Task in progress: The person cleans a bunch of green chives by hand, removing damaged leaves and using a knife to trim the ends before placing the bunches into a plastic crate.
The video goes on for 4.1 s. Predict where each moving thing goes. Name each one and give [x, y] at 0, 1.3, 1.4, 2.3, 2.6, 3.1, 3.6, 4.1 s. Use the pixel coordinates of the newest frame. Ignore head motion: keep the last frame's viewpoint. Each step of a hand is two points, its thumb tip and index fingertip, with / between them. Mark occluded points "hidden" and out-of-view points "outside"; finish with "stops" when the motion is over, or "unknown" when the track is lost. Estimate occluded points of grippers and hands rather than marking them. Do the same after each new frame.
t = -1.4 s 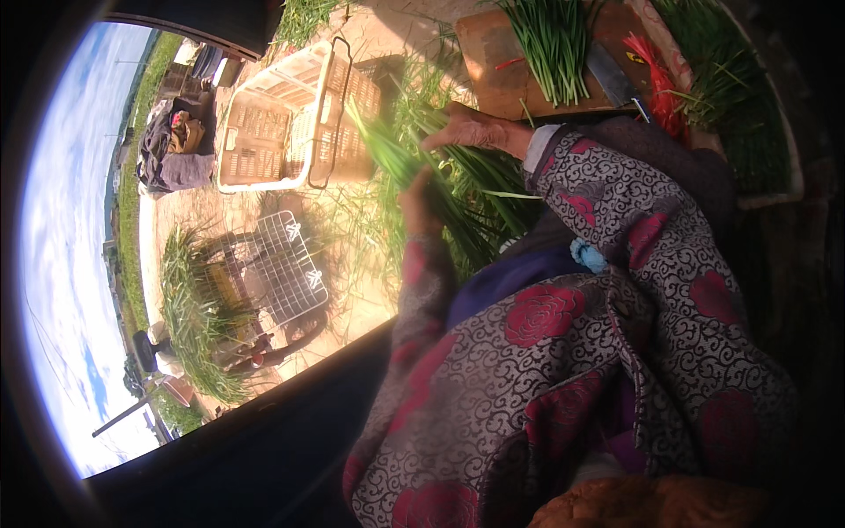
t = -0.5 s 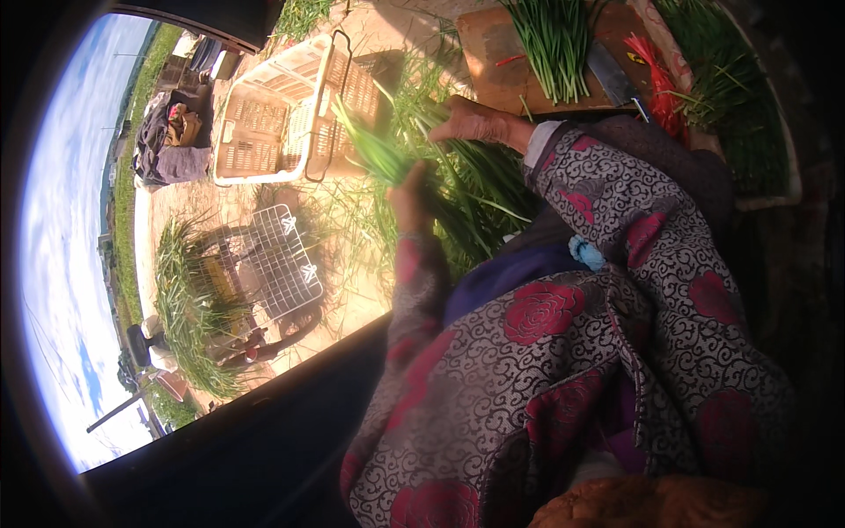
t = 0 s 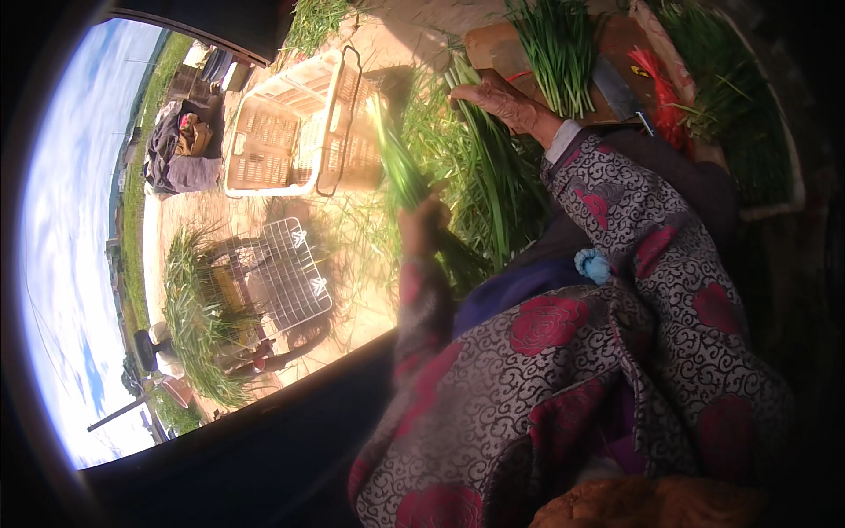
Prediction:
bunch of green chives: [496, 161] [510, 176] [509, 179] [498, 193] [520, 188] [494, 191] [465, 195] [487, 204]
handful of green chives: [409, 182] [439, 171] [438, 169] [449, 154] [443, 140] [481, 112] [392, 173] [409, 144]
left hand: [435, 195]/[429, 177] [454, 193]/[465, 187] [455, 190]/[464, 185] [475, 169]/[464, 159] [478, 160]/[468, 160] [515, 159]/[498, 158] [422, 168]/[421, 172] [427, 157]/[435, 160]
right hand: [456, 88]/[455, 86] [440, 99]/[462, 112] [443, 103]/[466, 115] [478, 140]/[464, 116] [491, 124]/[494, 121] [470, 129]/[471, 123] [436, 131]/[437, 108] [449, 163]/[448, 156]

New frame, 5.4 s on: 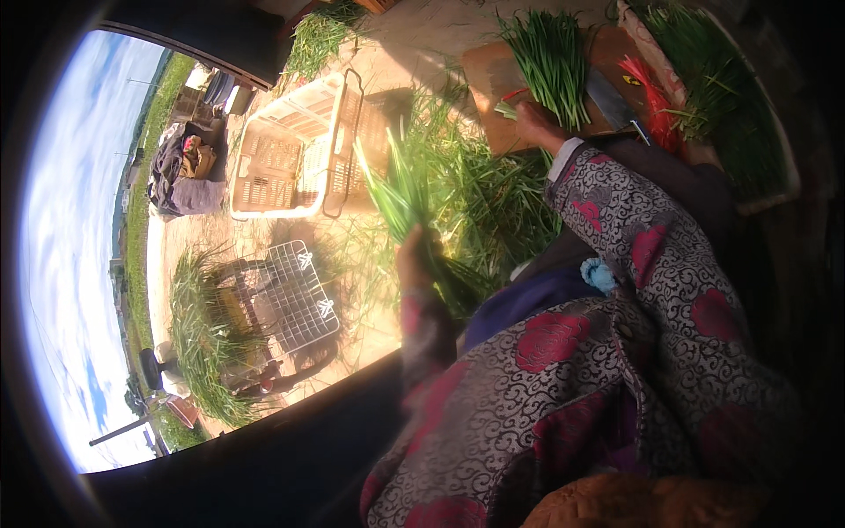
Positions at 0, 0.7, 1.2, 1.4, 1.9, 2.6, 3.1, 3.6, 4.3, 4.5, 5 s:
bunch of green chives: [536, 169] [510, 198] [541, 168] [508, 179] [501, 185] [537, 166] [509, 218] [498, 191] [507, 187] [502, 188] [529, 185]
handful of green chives: [407, 211] [416, 208] [412, 214] [420, 207] [439, 204] [359, 250] [437, 199] [454, 211] [435, 200] [420, 210] [432, 214]
left hand: [416, 225]/[425, 224] [437, 225]/[440, 229] [430, 227]/[435, 239] [434, 228]/[438, 236] [453, 232]/[457, 231] [378, 251]/[387, 240] [457, 216]/[460, 224] [471, 220]/[475, 226] [445, 198]/[451, 201] [443, 204]/[448, 205] [455, 214]/[460, 216]
right hand: [514, 115]/[512, 107] [461, 148]/[468, 142] [508, 118]/[515, 112] [457, 130]/[463, 127] [456, 140]/[463, 139] [504, 101]/[508, 90] [467, 193]/[452, 178] [449, 149]/[455, 149] [463, 152]/[471, 149] [460, 151]/[468, 150] [483, 151]/[476, 135]

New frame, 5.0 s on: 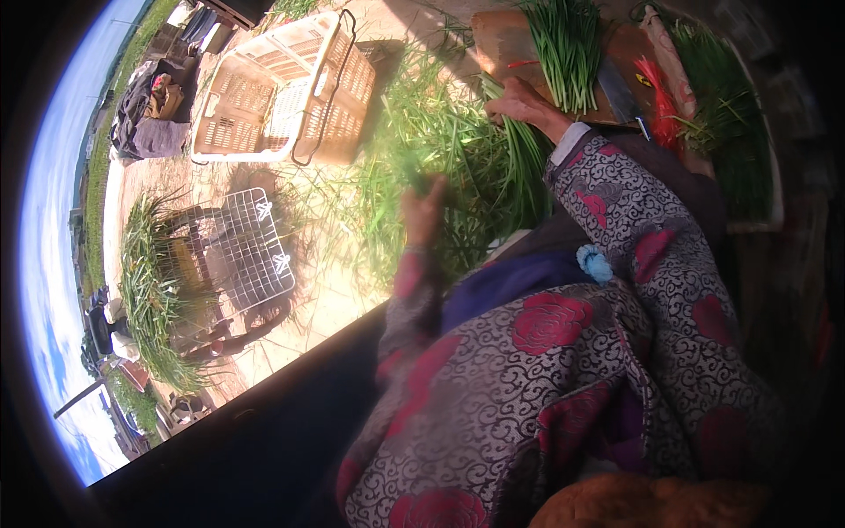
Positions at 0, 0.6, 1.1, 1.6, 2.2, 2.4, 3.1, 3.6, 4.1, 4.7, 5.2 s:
bunch of green chives: [523, 158] [501, 150] [503, 155] [508, 150] [510, 148] [508, 145] [470, 118] [607, 177] [619, 179] [619, 187] [614, 184]
handful of green chives: [416, 174] [459, 177] hidden hidden hidden hidden hidden hidden hidden hidden hidden
left hand: [442, 177]/[445, 180] [470, 192]/[470, 179] [494, 211]/[498, 182] [506, 218]/[510, 191] [499, 208]/[510, 204] [499, 209]/[510, 206] [418, 230]/[413, 236] [434, 159]/[427, 149] [532, 101]/[520, 82] [546, 159]/[539, 152] [497, 179]/[497, 182]
right hand: [481, 115]/[475, 98] [458, 101]/[462, 106] [465, 112]/[465, 118] [484, 105]/[470, 109] [481, 95]/[480, 98] [475, 93]/[474, 96] [508, 44]/[502, 34] [650, 96]/[640, 83] [670, 143]/[661, 132] [670, 146]/[658, 135] [651, 140]/[640, 129]

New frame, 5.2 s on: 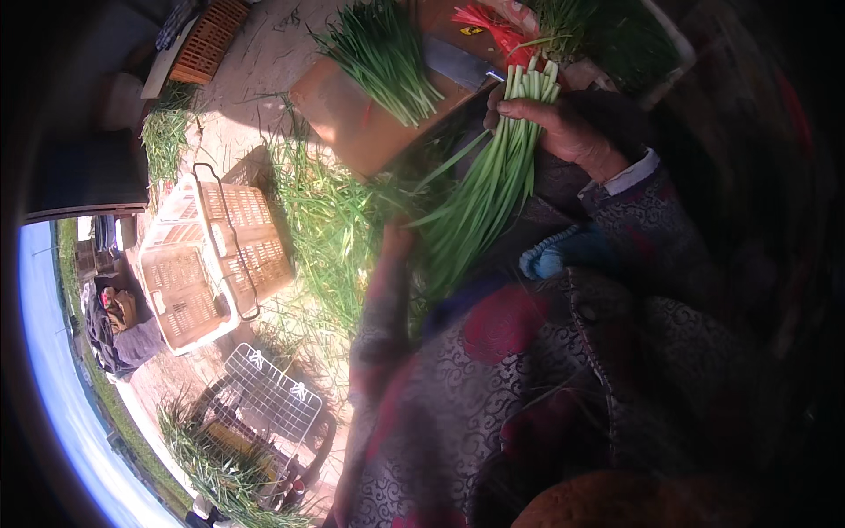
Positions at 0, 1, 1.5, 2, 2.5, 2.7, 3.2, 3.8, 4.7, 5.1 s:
bunch of green chives: [495, 178] [434, 243] [428, 212] [256, 249] [305, 247] [275, 238] [299, 228] [317, 225] [314, 228] [323, 232]
left hand: [414, 217]/[417, 218] [397, 140]/[378, 120] [388, 255]/[380, 239] [333, 395]/[365, 295] [305, 262]/[301, 232] [285, 248]/[273, 220] [338, 242]/[334, 215] [357, 265]/[351, 227] [364, 254]/[352, 226] [372, 264]/[360, 231]
right hand: [501, 107]/[485, 102] [436, 257]/[415, 221] [413, 212]/[405, 189] [247, 295]/[244, 280] [388, 317]/[342, 312] [382, 214]/[363, 190] [293, 239]/[274, 213] [255, 130]/[256, 117] [281, 250]/[261, 237] [300, 239]/[289, 225]

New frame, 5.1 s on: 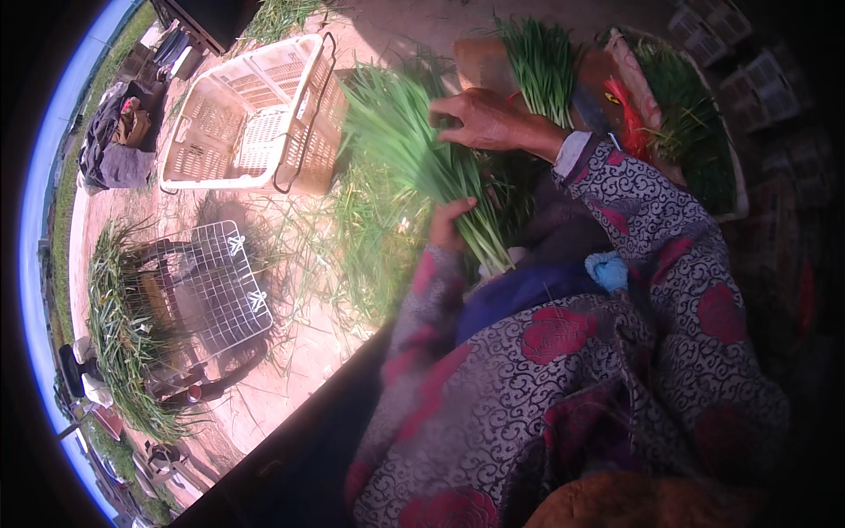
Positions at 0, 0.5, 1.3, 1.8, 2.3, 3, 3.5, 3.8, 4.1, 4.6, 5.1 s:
bunch of green chives: [430, 158] [454, 149] [414, 139] [433, 112] [546, 55] [559, 63] [566, 51] stops
bunch of chives with yellowed leaves: [680, 121] [680, 121] [680, 121] [680, 121] [680, 121] [680, 121] [697, 123] [703, 136] [703, 121] [705, 109] [706, 105]
left hand: [473, 204]/[476, 174] [483, 209]/[480, 183] [445, 227]/[448, 197] [454, 163]/[452, 151] [540, 77]/[517, 60] [560, 85]/[523, 50] [663, 160]/[662, 112] [666, 156]/[668, 120] [659, 145]/[670, 122] [660, 122]/[658, 123] [665, 119]/[666, 121]
right hand: [444, 135]/[440, 119] [486, 118]/[486, 107] [513, 68]/[508, 40] [595, 137]/[594, 128] [605, 159]/[601, 151] [661, 157]/[657, 162] [679, 175]/[679, 161] [736, 198]/[740, 201] [716, 172]/[725, 177] [723, 176]/[725, 178] [738, 184]/[735, 186]

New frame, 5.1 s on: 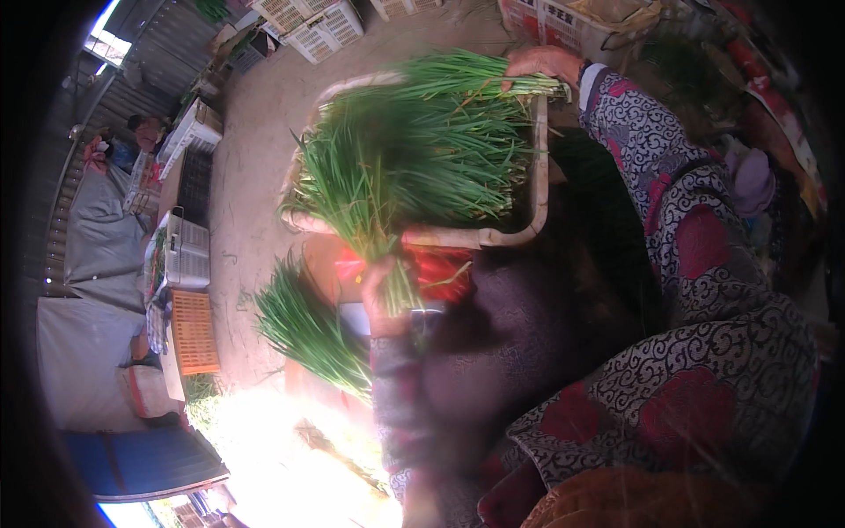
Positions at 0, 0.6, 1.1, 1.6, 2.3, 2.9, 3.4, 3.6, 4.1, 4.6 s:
bunch of chives with yellowed leaves: [363, 211] [442, 232] [437, 258] [348, 480] outside outside outside outside outside outside
left hand: [390, 262]/[396, 237] [453, 248]/[462, 229] [483, 297]/[463, 245] [427, 411]/[405, 364] outside/[353, 521] outside [472, 468]/[470, 467] [393, 504]/[384, 494] [477, 459]/[469, 462] [374, 475]/[373, 457]
right hand: [504, 85]/[506, 87] [461, 210]/[447, 216] [438, 154]/[417, 149] [183, 197]/[201, 186] outside outside/[283, 523] [242, 519]/[226, 503] [256, 505]/[241, 490] [222, 471]/[211, 448] [244, 518]/[231, 502]

